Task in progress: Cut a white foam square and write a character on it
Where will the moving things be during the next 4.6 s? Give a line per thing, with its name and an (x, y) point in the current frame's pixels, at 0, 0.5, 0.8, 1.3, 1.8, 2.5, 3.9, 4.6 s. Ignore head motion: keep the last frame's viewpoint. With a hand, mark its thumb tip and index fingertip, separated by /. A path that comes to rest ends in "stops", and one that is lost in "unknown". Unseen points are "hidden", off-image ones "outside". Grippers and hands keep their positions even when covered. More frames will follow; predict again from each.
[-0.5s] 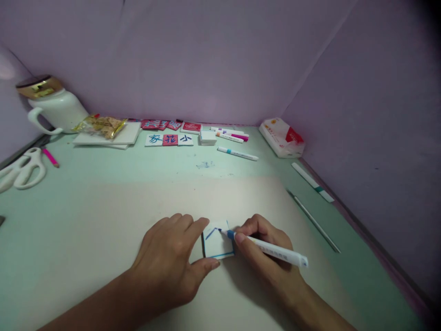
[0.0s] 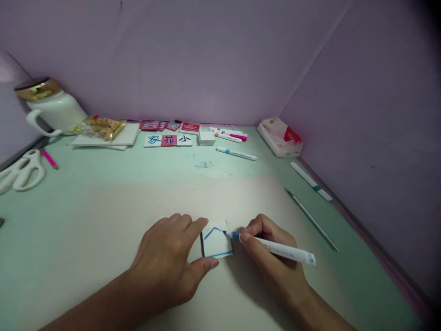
white marker with blue tip: (269, 246) (289, 250) (273, 266) (261, 268) (258, 268) (259, 266) (262, 276) (261, 276)
right hand: (243, 232)/(250, 246) (255, 233)/(261, 245) (242, 242)/(246, 254) (231, 245)/(234, 258) (228, 247)/(232, 260) (231, 243)/(234, 258) (231, 254)/(238, 266) (229, 251)/(234, 264)

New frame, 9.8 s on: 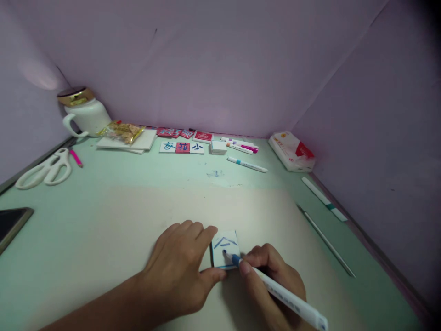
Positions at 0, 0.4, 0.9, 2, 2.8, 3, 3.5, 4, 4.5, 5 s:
white marker with blue tip: (276, 288) (275, 289) (274, 288) (279, 265) (274, 287) stops
right hand: (244, 259)/(246, 276) (243, 260)/(246, 276) (242, 260)/(245, 276) (252, 249)/(259, 263) (244, 261)/(247, 277) stops

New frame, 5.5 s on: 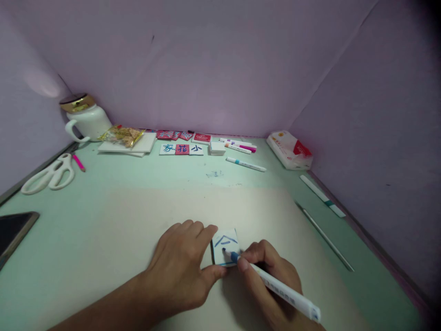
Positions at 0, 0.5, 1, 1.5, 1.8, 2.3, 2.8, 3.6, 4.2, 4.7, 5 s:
white marker with blue tip: (272, 282) (272, 282) (273, 277) (267, 271) (268, 272) (269, 272) (268, 272) (269, 271) (273, 271) (267, 270) (273, 271)
right hand: (242, 257)/(247, 271) (242, 258)/(246, 272) (244, 250)/(246, 261) (239, 245)/(243, 257) (240, 247)/(242, 258) (240, 248)/(243, 258) (239, 246)/(242, 258) (241, 245)/(244, 257) (242, 246)/(245, 256) (239, 247)/(242, 257) (243, 245)/(247, 256)

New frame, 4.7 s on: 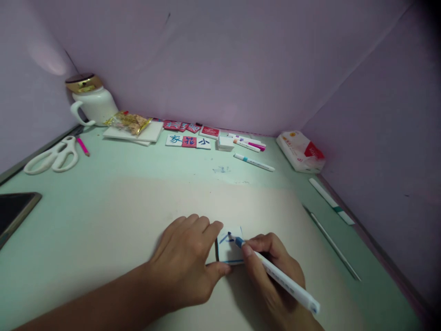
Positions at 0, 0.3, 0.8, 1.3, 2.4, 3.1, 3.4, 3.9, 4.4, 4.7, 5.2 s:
white marker with blue tip: (274, 272) (281, 274) (294, 278) (295, 293) (283, 294) (281, 292) (279, 290) stops
right hand: (245, 245)/(248, 256) (250, 245)/(253, 256) (264, 247)/(265, 265) (258, 259)/(260, 273) (251, 262)/(254, 276) (250, 261)/(253, 273) (249, 263)/(253, 277) unknown

